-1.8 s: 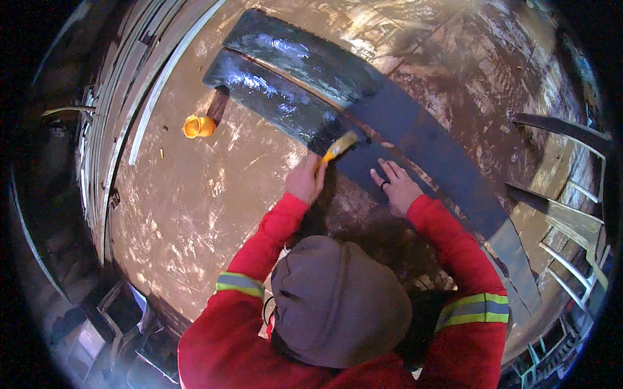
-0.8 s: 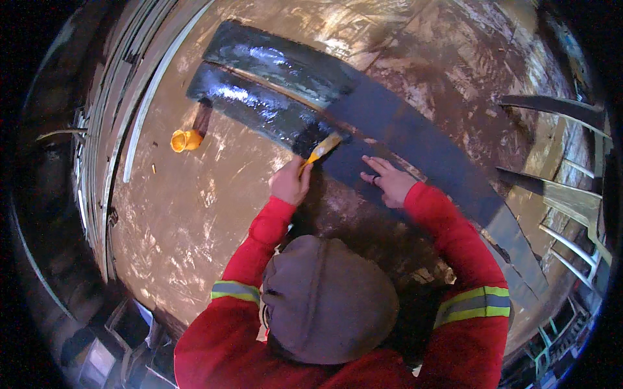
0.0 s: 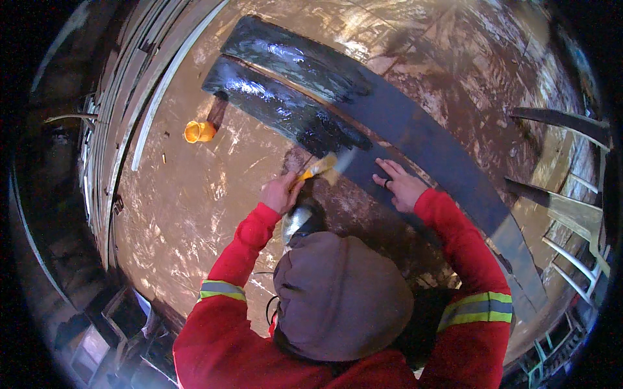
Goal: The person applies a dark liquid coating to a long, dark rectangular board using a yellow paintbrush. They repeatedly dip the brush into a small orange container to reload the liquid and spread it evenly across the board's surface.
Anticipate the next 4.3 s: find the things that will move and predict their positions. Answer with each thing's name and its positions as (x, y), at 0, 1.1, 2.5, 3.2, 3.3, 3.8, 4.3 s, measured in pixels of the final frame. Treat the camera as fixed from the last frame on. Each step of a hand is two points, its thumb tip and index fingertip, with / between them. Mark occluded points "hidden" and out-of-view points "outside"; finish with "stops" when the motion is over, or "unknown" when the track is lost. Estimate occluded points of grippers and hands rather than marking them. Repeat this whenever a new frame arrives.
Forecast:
yellow paintbrush: (314, 170) (307, 157) (258, 119) (269, 150) (280, 153) (167, 161) (155, 183)
left hand: (302, 183)/(294, 177) (295, 171)/(287, 171) (256, 133)/(250, 137) (268, 164)/(261, 167) (272, 168)/(266, 170) (204, 147)/(188, 159) (190, 172)/(169, 177)
right hand: (397, 200)/(376, 176) (397, 200)/(375, 176) (399, 200)/(375, 176) (401, 197)/(376, 177) (401, 196)/(376, 176) (402, 195)/(378, 176) (362, 188)/(351, 167)

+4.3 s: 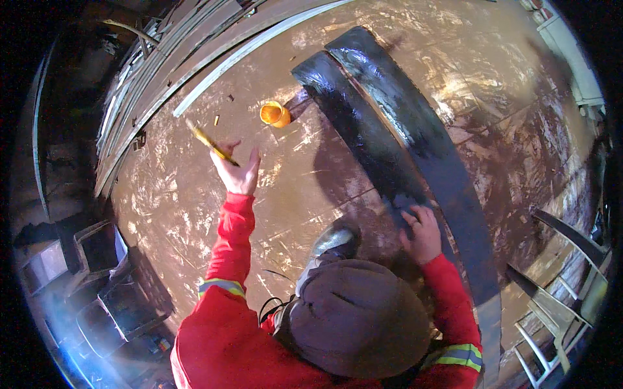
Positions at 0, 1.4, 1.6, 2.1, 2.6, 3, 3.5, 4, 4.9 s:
yellow paintbrush: (211, 144) (234, 166) (242, 167) (286, 212) (312, 179) (303, 174) (300, 176) (286, 197) (273, 197)
small orange container: (274, 115) (314, 186) (321, 187) (325, 190) stops
left hand: (255, 151)/(230, 145) (257, 186)/(257, 179) (257, 196)/(261, 191) (267, 228)/(266, 214) (303, 178)/(302, 173) (293, 170)/(290, 164) (298, 182)/(287, 174) (275, 216)/(270, 212) (268, 215)/(264, 214)
right hand: (404, 234)/(404, 213) (314, 198)/(323, 174) (324, 199)/(337, 176) (393, 230)/(401, 216) (434, 287)/(433, 275) (433, 289)/(432, 271) stops

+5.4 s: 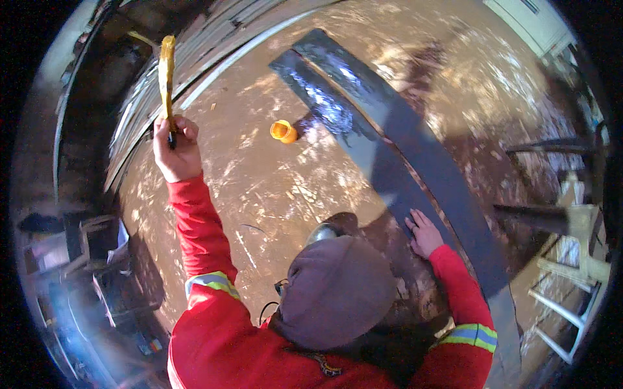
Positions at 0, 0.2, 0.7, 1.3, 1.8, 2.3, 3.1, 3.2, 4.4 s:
yellow paintbrush: (167, 88) (302, 125) (369, 180) (362, 152) (364, 150) (352, 153) (342, 147) (338, 145) (329, 155)
left hand: (161, 124)/(169, 118) (286, 150)/(285, 138) (347, 195)/(355, 187) (345, 166)/(350, 158) (349, 167)/(354, 159) (342, 174)/(341, 170) (333, 170)/(333, 165) (330, 168)/(330, 164) (317, 168)/(315, 164)

